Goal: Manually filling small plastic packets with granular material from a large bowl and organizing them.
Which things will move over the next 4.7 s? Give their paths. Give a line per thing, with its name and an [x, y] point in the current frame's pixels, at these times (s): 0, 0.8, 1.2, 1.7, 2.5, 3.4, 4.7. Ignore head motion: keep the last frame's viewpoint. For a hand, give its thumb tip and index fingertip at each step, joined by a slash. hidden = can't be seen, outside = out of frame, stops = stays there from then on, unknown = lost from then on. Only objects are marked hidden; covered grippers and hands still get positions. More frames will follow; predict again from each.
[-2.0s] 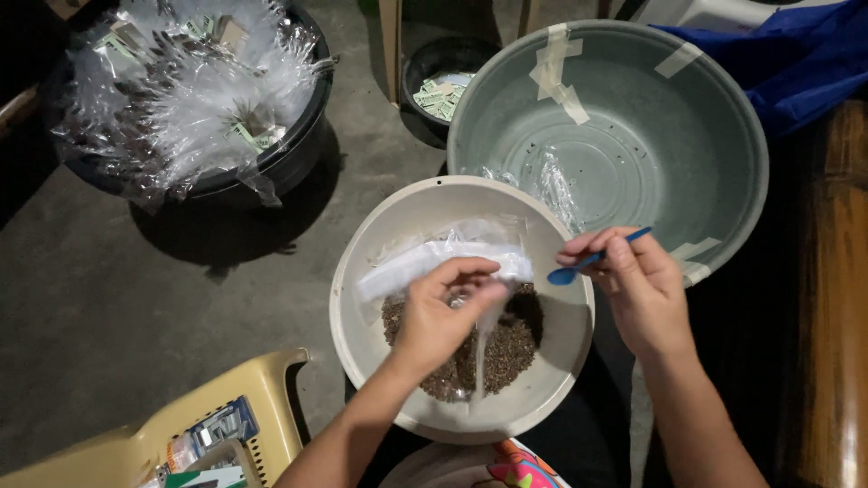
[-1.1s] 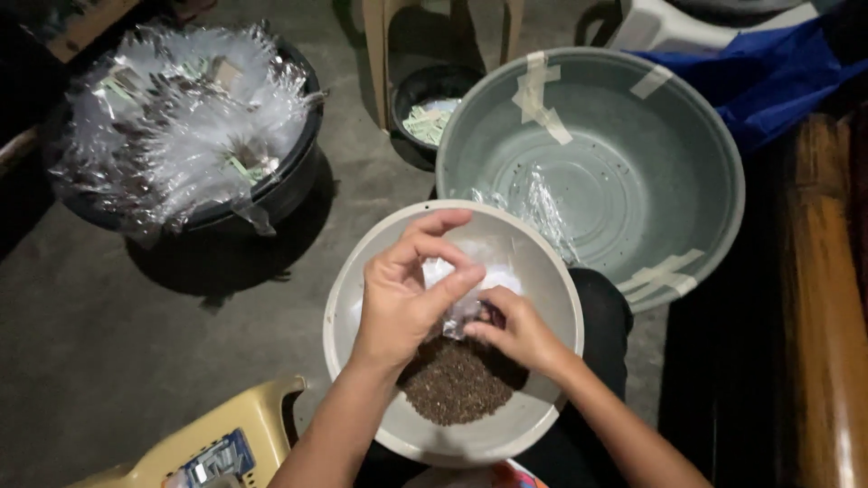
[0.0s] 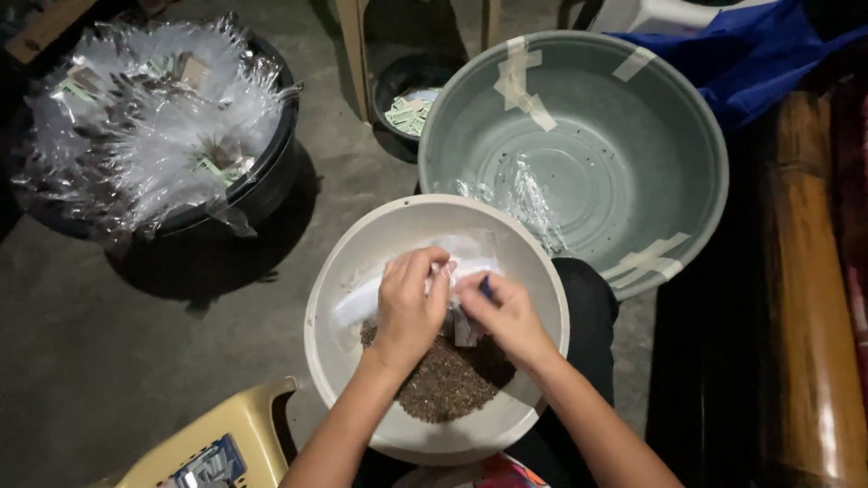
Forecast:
small blue plastic spoon: [486, 289] hidden hidden [481, 293] [543, 271] hidden [527, 328]
clear plastic packet: [458, 305] [457, 271] hidden hidden hidden hidden hidden
clear plastic packet: hidden hidden hidden [450, 292] [481, 353] [455, 318] [431, 277]
left hand: [446, 275]/[455, 258] [402, 243]/[403, 243] [473, 324]/[475, 326] [443, 315]/[418, 299] [490, 326]/[478, 303] [453, 306]/[457, 283] [363, 239]/[367, 239]
right hand: [468, 285]/[471, 282] [540, 285]/[537, 286] [610, 222]/[608, 225] [482, 292]/[473, 292] [537, 274]/[516, 276] [485, 336]/[471, 332] [504, 316]/[504, 312]

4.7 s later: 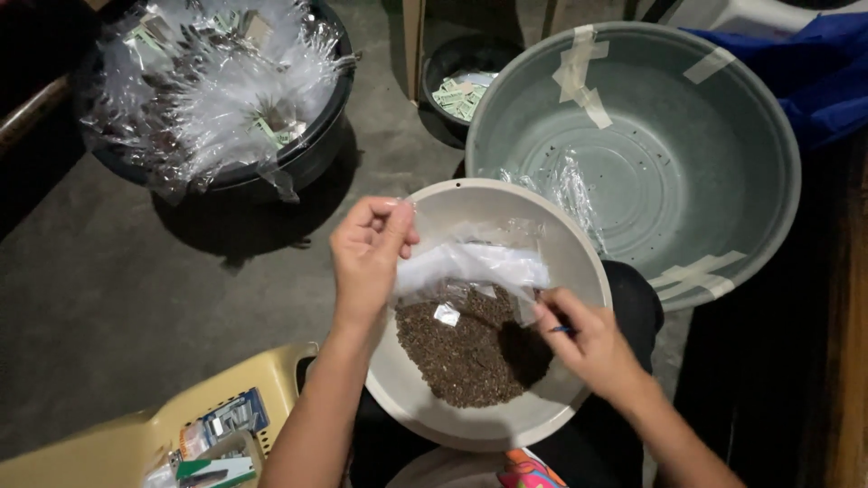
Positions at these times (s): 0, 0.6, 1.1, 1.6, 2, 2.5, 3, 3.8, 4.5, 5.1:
small blue plastic spoon: [564, 329] [605, 273] [517, 295] [516, 314] [554, 290] hidden hidden [544, 289] [610, 265] [664, 246]
clear plastic packet: hidden [525, 298] [500, 282] [486, 325] [498, 369] [500, 310] [488, 322] [513, 286] [526, 298] [585, 233]
left hand: [414, 217]/[418, 217] [495, 276]/[495, 271] [530, 271]/[524, 267] [491, 279]/[458, 258] [537, 348]/[514, 318] [534, 295]/[511, 248] [462, 271]/[470, 253] [506, 276]/[519, 274] [494, 238]/[505, 237] [508, 272]/[503, 267]
right hand: [542, 314]/[542, 310] [627, 242]/[594, 261] [514, 290]/[500, 271] [517, 311]/[514, 321] [568, 271]/[556, 287] [492, 327]/[490, 315] [513, 362]/[491, 348] [523, 286]/[527, 283] [542, 291]/[538, 297] [648, 237]/[658, 230]

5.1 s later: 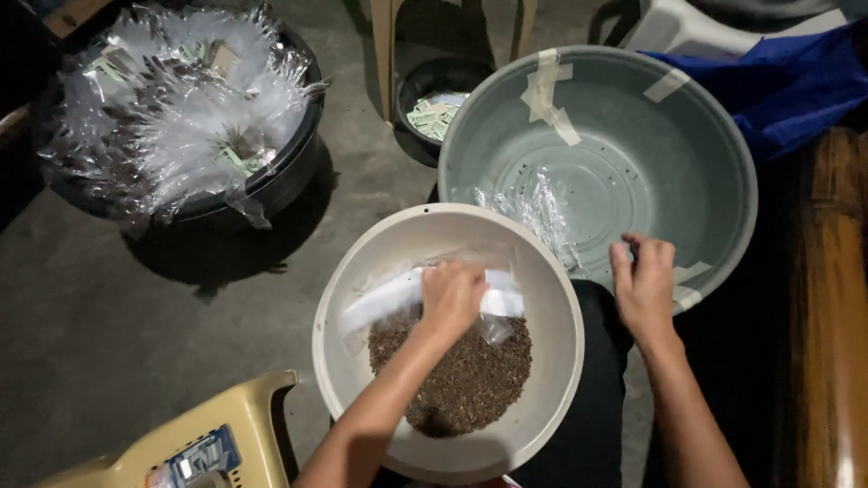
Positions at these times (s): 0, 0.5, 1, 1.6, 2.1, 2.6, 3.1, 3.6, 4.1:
small blue plastic spoon: [631, 253] [509, 295] [500, 323] [538, 311] [582, 297] [551, 301] [524, 305] hidden hidden
clear plastic packet: hidden [496, 303] [437, 393] [476, 337] [491, 285] [492, 320] [491, 326] [519, 242] hidden
left hand: [485, 285]/[479, 280] [514, 278]/[513, 269] [474, 347]/[448, 337] [519, 293]/[486, 272] [461, 280]/[463, 279] [471, 310]/[493, 316] [487, 330]/[484, 310] [449, 232]/[457, 223] [495, 289]/[499, 286]
right hand: [615, 246]/[624, 238] [494, 301]/[485, 296] [502, 302]/[494, 322] [460, 357]/[462, 348] [550, 296]/[546, 301] [500, 286]/[502, 287] [501, 315]/[498, 313] [584, 279]/[581, 277] [612, 244]/[595, 252]

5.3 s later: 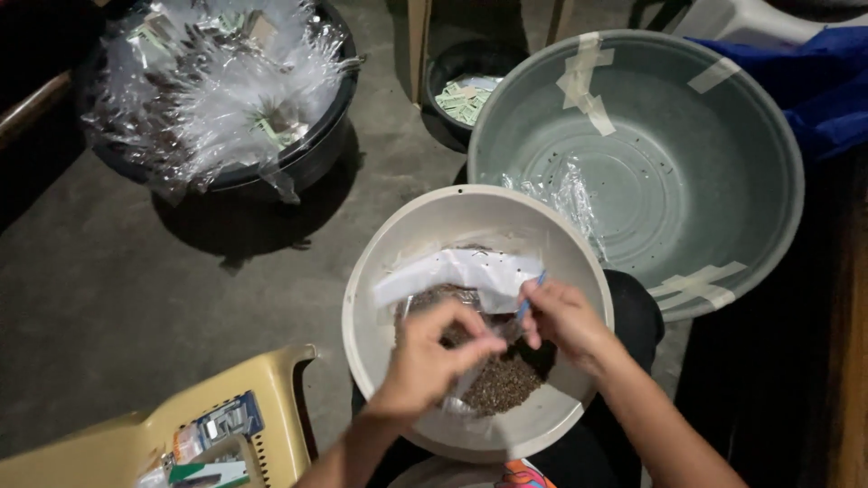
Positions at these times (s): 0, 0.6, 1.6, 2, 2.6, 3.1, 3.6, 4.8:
small blue plastic spoon: [526, 304] hidden [560, 281] [560, 315] [577, 302] [590, 292] [508, 308] hidden
clear plastic packet: [472, 377] [494, 332] [524, 299] [518, 343] hidden hidden hidden hidden
clear plastic packet: hidden hidden hidden hidden hidden [526, 285] [495, 290] [547, 298]
left hand: [502, 347]/[485, 337] [528, 295]/[507, 273] [509, 282]/[525, 278] [523, 317]/[522, 304] [511, 268]/[512, 266] [522, 285]/[522, 280] [482, 320]/[462, 300] [541, 322]/[534, 314]
right hand: [530, 284]/[522, 303] [515, 317]/[509, 287] [530, 283]/[540, 284] [542, 323]/[542, 331] [641, 272]/[644, 278] [607, 263]/[582, 269] [506, 307]/[504, 315] [572, 301]/[565, 290]

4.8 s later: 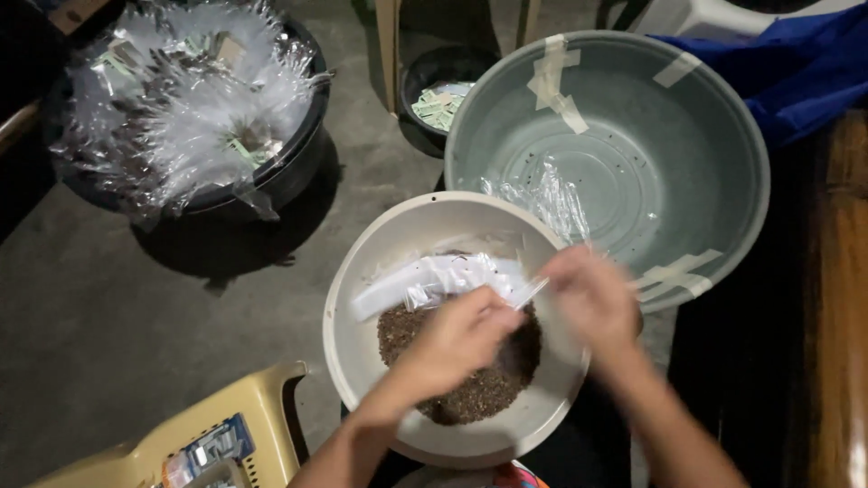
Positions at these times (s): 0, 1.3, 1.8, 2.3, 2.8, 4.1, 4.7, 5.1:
small blue plastic spoon: hidden [543, 313] [603, 274] [650, 243] [567, 298] [490, 318] [547, 286] [609, 251]
clear plastic packet: [526, 297] [504, 330] [487, 287] [572, 217] hidden hidden hidden hidden
clear plastic packet: hidden hidden hidden hidden [526, 295] [437, 370] [491, 298] [532, 265]
left hand: [517, 321]/[512, 313] [499, 332]/[503, 322] [437, 221]/[439, 222] [516, 304]/[519, 305] [505, 288]/[510, 282] [456, 331]/[422, 320] [503, 291]/[473, 269] [498, 291]/[502, 300]
right hand: [549, 297]/[541, 287] [519, 326]/[518, 321] [532, 350]/[525, 354] [632, 242]/[653, 228] [574, 275]/[552, 291] [488, 305]/[484, 323] [520, 317]/[515, 290] [566, 254]/[561, 256]

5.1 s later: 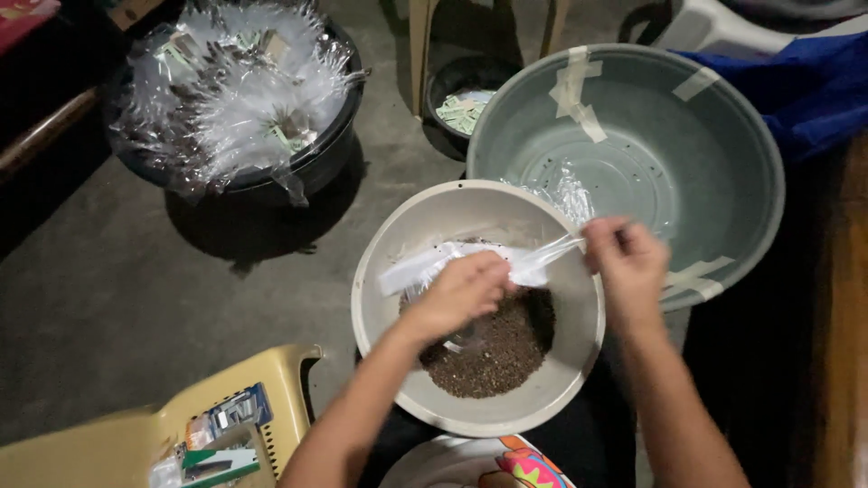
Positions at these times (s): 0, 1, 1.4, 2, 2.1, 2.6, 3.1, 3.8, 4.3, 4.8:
small blue plastic spoon: [621, 240] [574, 259] hidden hidden hidden [586, 258] [541, 281] [499, 303] [566, 252] [526, 277]
clear plastic packet: [545, 255] [530, 270] [511, 269] [588, 204] hidden hidden hidden hidden hidden hidden
clear plastic packet: hidden hidden hidden hidden hidden [547, 268] [524, 263] [456, 320] [486, 339] [511, 268]
left hand: [512, 272]/[515, 281] [517, 273]/[518, 249] [509, 226]/[510, 236] [526, 291]/[527, 290] [522, 287]/[526, 286] [523, 275]/[530, 269] [515, 261]/[510, 256] [483, 285]/[454, 273] [519, 309]/[500, 282] [514, 276]/[503, 252]
right hand: [579, 241]/[574, 243] [537, 262]/[539, 260] [531, 262]/[526, 265] [629, 229]/[640, 231] [632, 226]/[647, 226] [595, 244]/[581, 254] [549, 267]/[546, 245] [498, 293]/[495, 309] [557, 245]/[539, 254] [499, 278]/[500, 275]

